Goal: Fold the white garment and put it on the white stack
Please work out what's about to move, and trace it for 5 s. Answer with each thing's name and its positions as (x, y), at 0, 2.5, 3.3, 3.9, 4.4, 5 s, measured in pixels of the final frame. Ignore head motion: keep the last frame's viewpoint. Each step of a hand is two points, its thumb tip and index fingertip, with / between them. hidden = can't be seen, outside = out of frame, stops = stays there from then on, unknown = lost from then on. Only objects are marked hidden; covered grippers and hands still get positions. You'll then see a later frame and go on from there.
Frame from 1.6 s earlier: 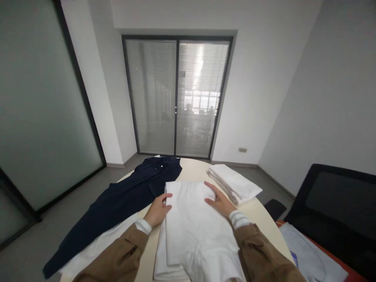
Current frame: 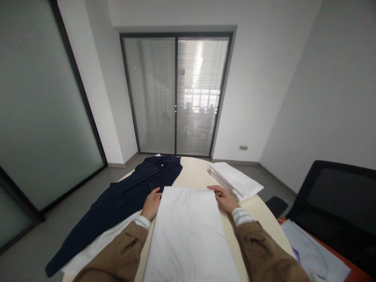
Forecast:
white collared shirt: (190, 235) (190, 233) (193, 228) (187, 220) (190, 219) (192, 211)
left hand: (162, 193)/(162, 188) (169, 189)/(169, 187) (168, 198)/(168, 187) (165, 192)/(166, 183) (167, 201)/(162, 187) (168, 208)/(167, 193)

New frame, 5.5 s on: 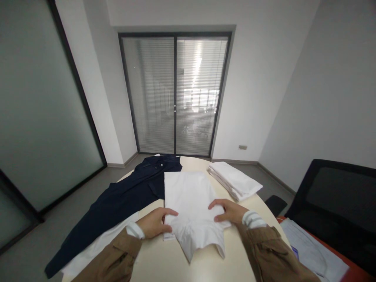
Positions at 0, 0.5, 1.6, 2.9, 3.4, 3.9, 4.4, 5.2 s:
white collared shirt: (192, 210) (193, 211) (195, 202) (191, 204) (190, 208) (189, 212) (189, 216) (190, 216)
left hand: (170, 230)/(177, 216) (177, 222)/(182, 220) (179, 210)/(179, 209) (181, 237)/(181, 235) (185, 217)/(188, 211) (191, 240)/(198, 225) (185, 210)/(182, 194) (184, 207)/(181, 194)
right hand: (215, 220)/(209, 208) (219, 227)/(215, 215) (219, 199)/(219, 188) (209, 199)/(215, 205) (190, 221)/(187, 204) (189, 206)/(191, 191) (191, 207)/(192, 198) (191, 207)/(197, 191)

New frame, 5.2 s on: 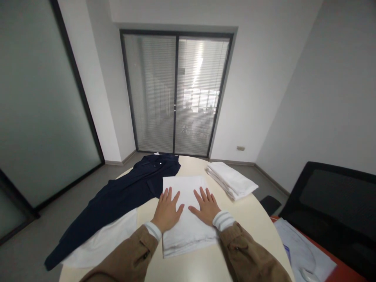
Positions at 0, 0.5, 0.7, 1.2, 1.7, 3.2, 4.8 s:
white collared shirt: (187, 213) (187, 213) (187, 213) (187, 212) (192, 210) (194, 210) (198, 213)
left hand: (182, 204)/(179, 191) (173, 199)/(165, 187) (170, 193)/(163, 185) (174, 198)/(173, 186) (179, 195)/(178, 190) (173, 206)/(177, 194) (175, 196)/(175, 191)
right hand: (189, 204)/(195, 189) (197, 199)/(204, 189) (197, 199)/(204, 189) (197, 199)/(206, 189) (204, 196)/(209, 183) (210, 197)/(208, 188) (214, 195)/(212, 188)

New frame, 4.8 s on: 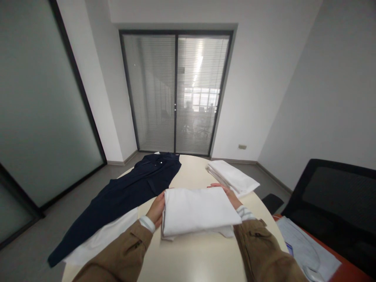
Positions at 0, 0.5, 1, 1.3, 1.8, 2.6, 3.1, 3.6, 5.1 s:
white collared shirt: (199, 211) (195, 214) (193, 213) (194, 212) (194, 205) (201, 212) (200, 211) (197, 207) (195, 208)
left hand: (175, 195)/(175, 190) (174, 196)/(172, 190) (169, 188)/(171, 193) (168, 190)/(168, 189) (165, 190)/(167, 186) (176, 197)/(178, 191) (173, 198)/(178, 194) (178, 199)/(179, 185) (198, 213)/(192, 193)

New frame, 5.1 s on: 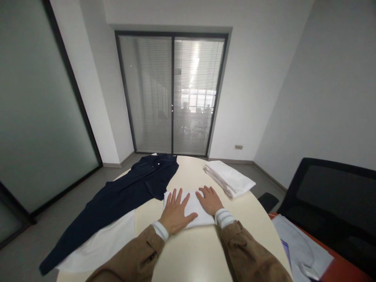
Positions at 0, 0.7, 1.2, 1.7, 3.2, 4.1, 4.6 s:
white collared shirt: (193, 209) (194, 208) (195, 197) (192, 192) (231, 170) stops
left hand: (196, 214)/(189, 194) (184, 202)/(176, 189) (178, 191)/(173, 187) (170, 187)/(169, 186) (184, 201)/(184, 196) (184, 203)/(184, 196) (166, 200)/(162, 195)
right hand: (197, 193)/(199, 189) (208, 189)/(211, 183) (220, 179)/(221, 176) unknown

